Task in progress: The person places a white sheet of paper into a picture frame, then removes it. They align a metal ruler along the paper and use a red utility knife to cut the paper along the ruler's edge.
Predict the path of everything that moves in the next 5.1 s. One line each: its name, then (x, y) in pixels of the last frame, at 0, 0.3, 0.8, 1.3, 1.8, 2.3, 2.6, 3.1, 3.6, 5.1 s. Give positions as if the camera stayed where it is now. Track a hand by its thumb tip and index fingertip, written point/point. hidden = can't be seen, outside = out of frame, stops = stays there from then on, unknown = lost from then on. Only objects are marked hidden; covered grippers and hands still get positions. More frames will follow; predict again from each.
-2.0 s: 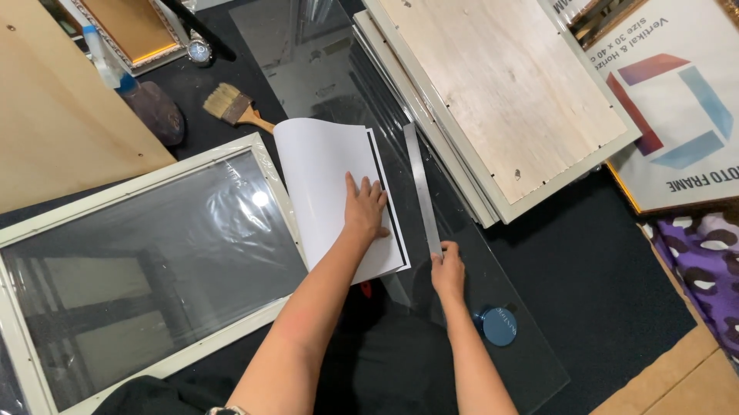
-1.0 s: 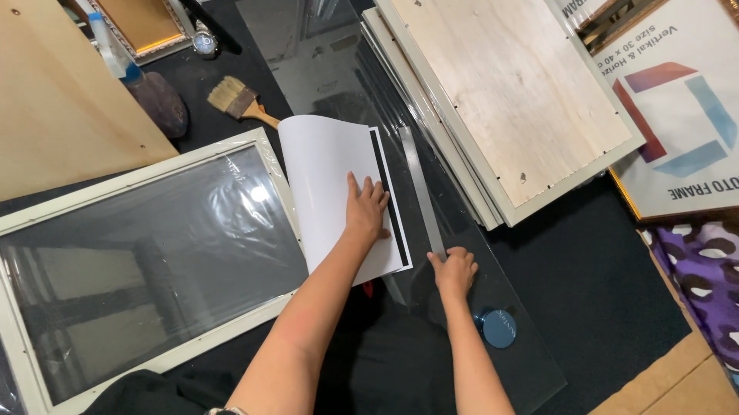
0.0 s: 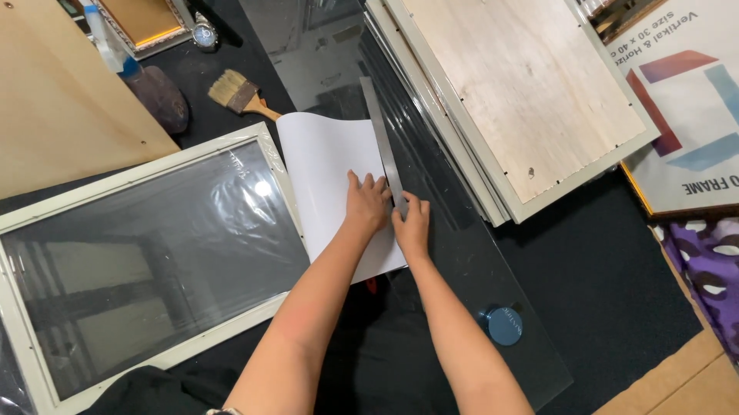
metal ruler: (394, 184) (390, 186) (396, 201) (387, 197) (385, 194) (386, 192) (385, 190) (391, 197) (396, 202) (395, 193)
red utility knife: hidden hidden hidden hidden (288, 171) (288, 171) (293, 179) (263, 263) (466, 274) (486, 243)
left hand: (381, 210)/(389, 192) (378, 207)/(389, 189) (390, 215)/(393, 185) (384, 218)/(386, 195) (387, 216)/(390, 196) (387, 211)/(387, 195) (389, 208)/(387, 193) (401, 227)/(392, 186) (387, 225)/(391, 186) (390, 236)/(388, 188)
right hand: (396, 213)/(403, 196) (397, 216)/(399, 200) (363, 331)/(364, 325) (269, 254)/(295, 222) (292, 232)/(309, 204) (295, 197)/(320, 185) (307, 199)/(314, 193) (281, 284)/(282, 268) (477, 291)/(481, 280) (410, 259)/(421, 248)

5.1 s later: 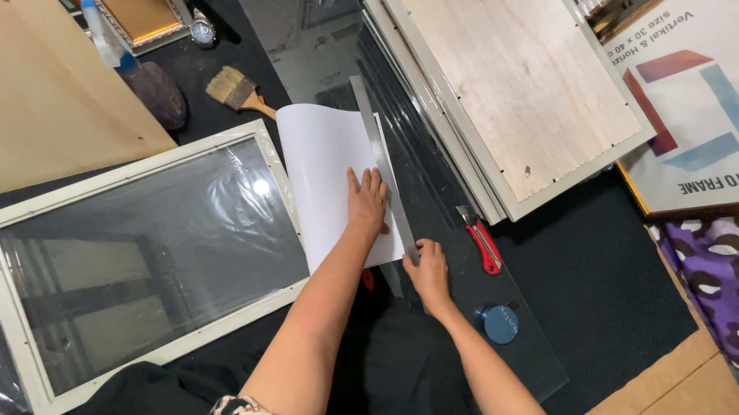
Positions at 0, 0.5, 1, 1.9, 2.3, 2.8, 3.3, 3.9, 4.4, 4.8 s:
left hand: (386, 233)/(384, 185) (386, 224)/(377, 178) (389, 221)/(375, 175) (389, 222)/(378, 168) stops

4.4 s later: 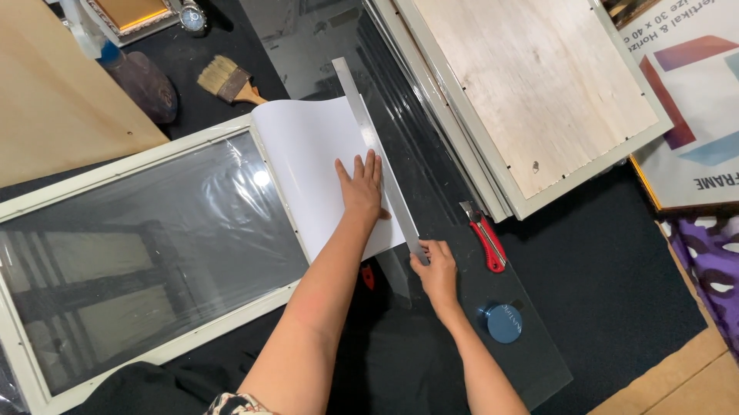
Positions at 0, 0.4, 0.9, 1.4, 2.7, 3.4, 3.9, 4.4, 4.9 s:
metal ruler: (386, 178) (386, 178) (386, 178) (386, 177) (393, 194) stops
red utility knife: (485, 237) (485, 237) (485, 237) (485, 237) (387, 119) (373, 117) (375, 119) (378, 124) (382, 133)
left hand: (388, 219)/(378, 161) (388, 219)/(378, 161) (386, 219)/(378, 161) (393, 204)/(379, 161) (378, 186)/(377, 150) (391, 197)/(380, 155) stops
right hand: (413, 258)/(420, 244) (412, 258)/(420, 245) (412, 258)/(420, 245) (412, 257)/(419, 246) (384, 129)/(390, 116) (376, 129)/(377, 114) (378, 130)/(379, 116) (382, 135)/(382, 121) (384, 144)/(383, 131)

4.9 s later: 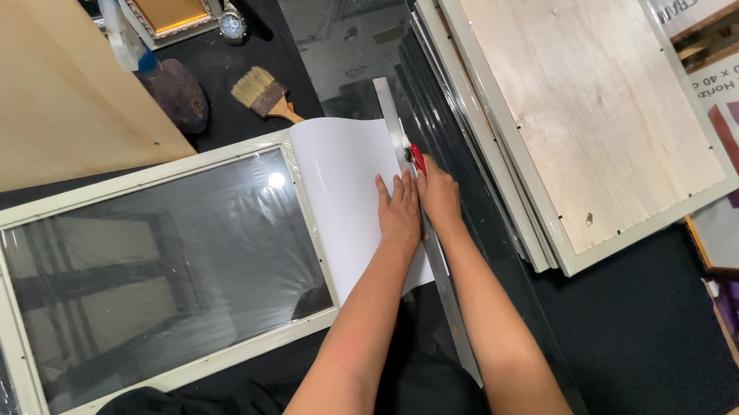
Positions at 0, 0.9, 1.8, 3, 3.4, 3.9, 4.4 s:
red utility knife: (419, 163) (429, 186) (438, 214) (421, 140) (411, 137) (417, 151) (425, 174)
right hand: (419, 172)/(418, 158) (428, 196)/(428, 181) (438, 227)/(439, 211) (419, 153)/(422, 136) (412, 148)/(414, 133) (418, 163)/(418, 147) (426, 186)/(426, 170)

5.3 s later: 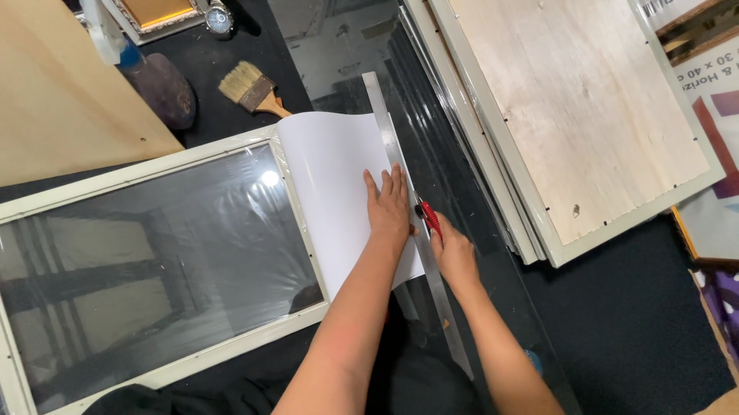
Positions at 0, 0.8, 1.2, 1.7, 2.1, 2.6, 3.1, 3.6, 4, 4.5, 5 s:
red utility knife: (431, 219) (413, 142) (402, 133) (410, 153) (416, 173) (424, 193) (433, 226) (435, 239) (434, 167) (403, 133) (408, 146)
right hand: (432, 232)/(433, 215) (414, 156)/(416, 141) (403, 146)/(405, 130) (411, 165)/(412, 150) (416, 185)/(417, 168) (423, 205)/(424, 189) (434, 241)/(435, 221) (437, 252)/(438, 233) (432, 186)/(436, 170) (404, 147)/(406, 131) (410, 160)/(411, 146)

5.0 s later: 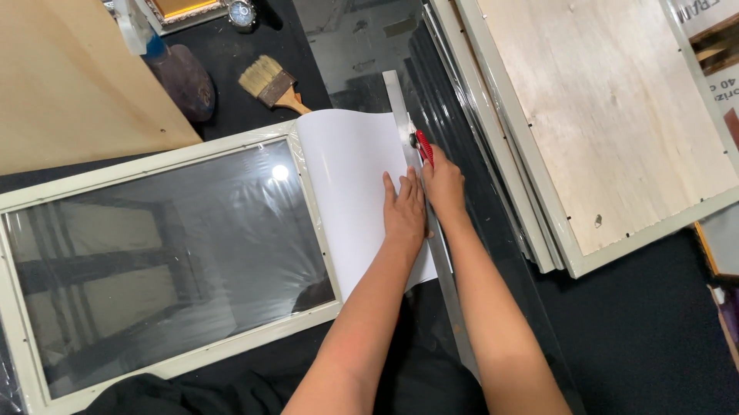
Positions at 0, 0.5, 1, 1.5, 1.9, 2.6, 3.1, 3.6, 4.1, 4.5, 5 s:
red utility knife: (425, 148) (433, 175) (439, 198) (452, 241) (451, 246) (456, 270) (456, 268) (463, 289) (466, 304) (469, 309) (458, 231)
left hand: (431, 231)/(418, 179) (432, 232)/(418, 180) (431, 233)/(419, 180) (431, 233)/(419, 180) (429, 233)/(418, 181) (427, 235)/(424, 188) (429, 252)/(427, 196) (430, 252)/(427, 194) (431, 250)/(428, 193) (431, 250)/(429, 194) (427, 238)/(426, 196)
right hand: (427, 162)/(428, 148) (435, 187)/(434, 173) (440, 211)/(439, 194) (452, 258)/(453, 239) (453, 263)/(454, 245) (457, 285)/(458, 267) (458, 283)/(458, 265) (463, 305)/(466, 286) (467, 324)/(470, 300) (470, 331)/(473, 306) (454, 245)/(457, 229)

